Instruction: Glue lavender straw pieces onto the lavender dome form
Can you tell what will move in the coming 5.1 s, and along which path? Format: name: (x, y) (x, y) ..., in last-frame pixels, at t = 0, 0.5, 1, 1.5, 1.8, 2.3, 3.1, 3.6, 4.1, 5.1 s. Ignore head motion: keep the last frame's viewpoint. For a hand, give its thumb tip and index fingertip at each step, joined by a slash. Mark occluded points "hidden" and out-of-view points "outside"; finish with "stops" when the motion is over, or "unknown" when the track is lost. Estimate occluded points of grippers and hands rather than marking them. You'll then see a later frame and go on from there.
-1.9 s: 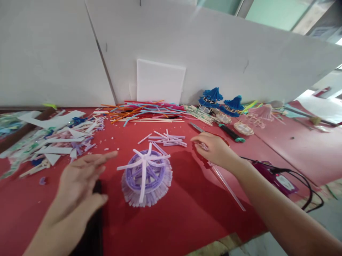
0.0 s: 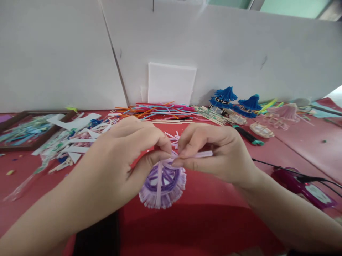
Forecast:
lavender dome form: (162, 185) (162, 185) (162, 185) (162, 185) (163, 180) (161, 176) (161, 180) stops
lavender straw piece: (194, 155) (177, 168) (172, 163) (176, 162) (174, 160) (174, 165) (170, 169) (171, 169) (170, 171) (169, 168)
left hand: (161, 148)/(165, 162) (158, 152)/(167, 167) (152, 148)/(164, 168) (164, 167)/(155, 139) (184, 212)/(139, 151) (155, 182)/(152, 155) (162, 158)/(158, 143) (166, 155)/(162, 143) unknown
right hand: (172, 168)/(185, 166) (193, 177)/(190, 183) (195, 159)/(186, 173) (194, 166)/(188, 169) (192, 164)/(185, 167) (190, 177)/(185, 177) (187, 179)/(179, 181) (183, 178)/(179, 182) (186, 180)/(179, 182) (186, 178)/(177, 181)

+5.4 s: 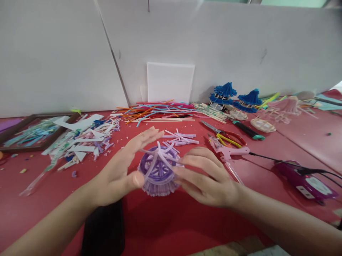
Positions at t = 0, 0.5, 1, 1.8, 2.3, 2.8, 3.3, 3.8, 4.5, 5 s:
pink hot glue gun: (224, 150) (224, 150) (224, 150) (224, 150) (224, 150) (223, 149) (227, 168) (213, 182) (213, 182) (227, 187)
left hand: (145, 178)/(159, 132) (159, 184)/(162, 144) (155, 175)/(163, 159) (156, 174)/(163, 160) (165, 177)/(155, 148) (160, 177)/(157, 153) (164, 183)/(156, 154) (161, 183)/(155, 157) (160, 182)/(155, 157) (154, 177)/(150, 156)
right hand: (179, 177)/(175, 172) (174, 178)/(170, 167) (183, 174)/(179, 174) (183, 175)/(176, 176) (227, 128)/(220, 128) (228, 140)/(225, 142) (218, 160)/(209, 150) (213, 168)/(203, 166) (212, 167)/(207, 170) (221, 169)/(210, 167)

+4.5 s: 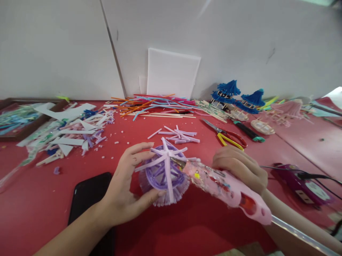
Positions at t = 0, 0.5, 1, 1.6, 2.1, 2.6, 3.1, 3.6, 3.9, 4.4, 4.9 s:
pink hot glue gun: (223, 188) (241, 195) (238, 184) (242, 184) (223, 143) (240, 150) stops
lavender straw piece: hidden hidden hidden hidden hidden hidden (187, 126) (183, 139) (199, 152) (188, 217) (202, 218)
left hand: (158, 184)/(155, 156) (152, 178)/(149, 155) (151, 178)/(149, 154) (152, 177)/(149, 154) (151, 177)/(149, 153) (152, 195)/(149, 156) (112, 131)/(110, 119) (163, 139)/(166, 142) (164, 153)/(171, 159) (153, 198)/(166, 208) (162, 211)/(173, 210)
right hand: (221, 170)/(214, 173) (231, 173)/(217, 169) (238, 178)/(224, 174) (235, 173)/(230, 177) (224, 149)/(216, 140) (195, 130)/(192, 129) (183, 125)/(183, 123) (185, 141)/(181, 151) (181, 159)/(181, 162) (203, 226)/(208, 232) (235, 230)/(230, 235)

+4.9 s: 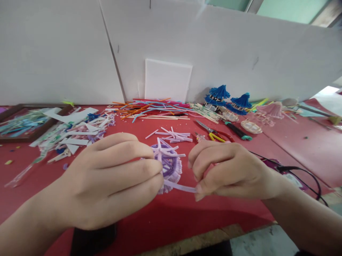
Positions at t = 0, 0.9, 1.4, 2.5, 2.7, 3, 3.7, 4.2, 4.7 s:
lavender dome form: (167, 167) (161, 170) stops
pink hot glue gun: (200, 139) (200, 139) (200, 139) (200, 139) (200, 139) (200, 139) (200, 139) (200, 139) (210, 148)
lavender straw piece: (179, 187) (171, 163) (171, 164) (171, 164) (173, 166) (170, 163) (170, 164) (172, 165) (172, 166)
left hand: (151, 180)/(160, 184) (161, 156)/(157, 139) (165, 153)/(160, 134) (165, 150)/(162, 134) (167, 154)/(165, 137) (165, 149)/(158, 135) (165, 153)/(161, 137) (163, 153)/(164, 139) (152, 155)/(160, 146)
right hand: (199, 192)/(200, 200) (182, 172)/(184, 178) (182, 172)/(183, 177) (181, 170)/(179, 177) (182, 170)/(180, 177) (178, 173)/(179, 175) (179, 175)/(179, 175) (179, 189)/(182, 174) (228, 153)/(217, 144)

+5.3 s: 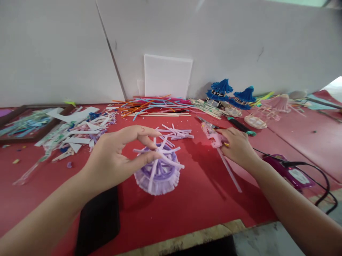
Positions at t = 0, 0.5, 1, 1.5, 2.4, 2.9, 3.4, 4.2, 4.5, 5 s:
lavender dome form: (157, 169) (165, 164) (167, 165) (160, 158) (159, 156) (160, 156) (159, 159) stops
pink hot glue gun: (213, 137) (231, 134) (222, 154) (211, 165) (215, 120) (175, 30) (217, 156) (198, 168) (199, 168) (199, 165)
left hand: (157, 149)/(158, 135) (145, 135)/(154, 138) (165, 176)/(166, 146) (150, 169)/(150, 146) (149, 166)/(144, 143) stops
right hand: (221, 141)/(215, 132) (218, 137)/(217, 137) (209, 154)/(206, 150) (206, 160)/(201, 155) (190, 130)/(183, 131) (157, 70)/(159, 66) (203, 157)/(199, 149) (197, 155)/(191, 157) (196, 153)/(192, 157) (197, 152)/(193, 152)

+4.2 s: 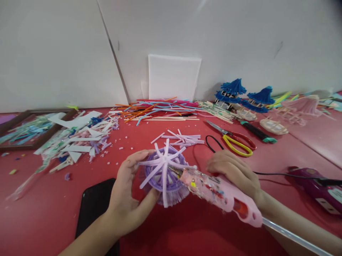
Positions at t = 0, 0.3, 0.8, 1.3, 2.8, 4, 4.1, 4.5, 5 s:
lavender dome form: (166, 176) (167, 176) (167, 176) (165, 174) (159, 171) (167, 198) stops
pink hot glue gun: (219, 193) (220, 191) (220, 187) (230, 195) (219, 177) (231, 203) stops
lavender straw piece: hidden hidden hidden hidden hidden (177, 158) (182, 156) (208, 187) (186, 208)
left hand: (154, 183)/(148, 157) (154, 183)/(148, 157) (154, 184)/(148, 157) (155, 182)/(147, 157) (150, 178)/(138, 145) (153, 161)/(153, 160) (157, 158)/(156, 166) (166, 174)/(175, 178) (159, 183)/(173, 207)
right hand: (216, 174)/(207, 175) (214, 171)/(208, 175) (214, 169)/(211, 170) (227, 183)/(218, 179) (234, 167)/(216, 161) (190, 157)/(186, 161) (190, 157)/(186, 162) (183, 198)/(180, 202) (209, 216)/(206, 237)

